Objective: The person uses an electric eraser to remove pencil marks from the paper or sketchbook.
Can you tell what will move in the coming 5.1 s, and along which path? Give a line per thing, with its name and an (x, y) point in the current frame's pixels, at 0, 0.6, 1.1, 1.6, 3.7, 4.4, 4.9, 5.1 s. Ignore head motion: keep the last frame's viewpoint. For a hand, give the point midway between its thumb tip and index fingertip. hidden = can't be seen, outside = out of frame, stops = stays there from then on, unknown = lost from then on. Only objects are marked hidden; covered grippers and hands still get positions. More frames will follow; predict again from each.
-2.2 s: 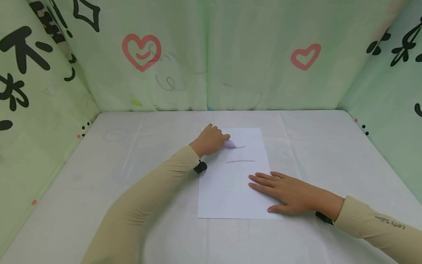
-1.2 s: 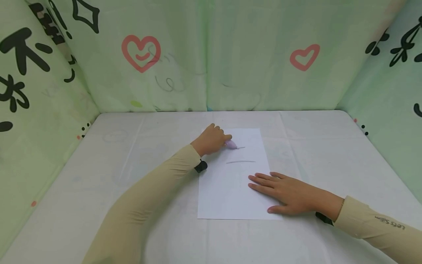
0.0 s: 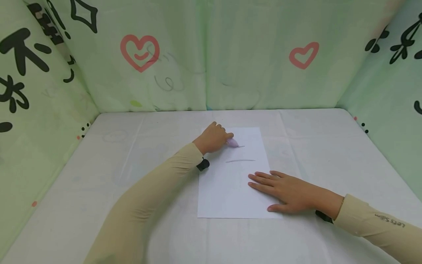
left hand: (234, 140) (235, 140) (237, 140) (237, 140) (240, 139) (237, 140) (233, 135) (223, 138)

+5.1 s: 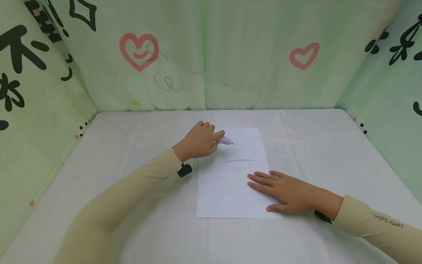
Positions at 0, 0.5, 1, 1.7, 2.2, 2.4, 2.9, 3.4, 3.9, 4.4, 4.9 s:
lavender electric eraser: (224, 140) (207, 155) (210, 160) (212, 161) (212, 157) (213, 156) (216, 156) stops
left hand: (223, 138) (206, 152) (208, 156) (212, 158) (212, 155) (213, 154) stops

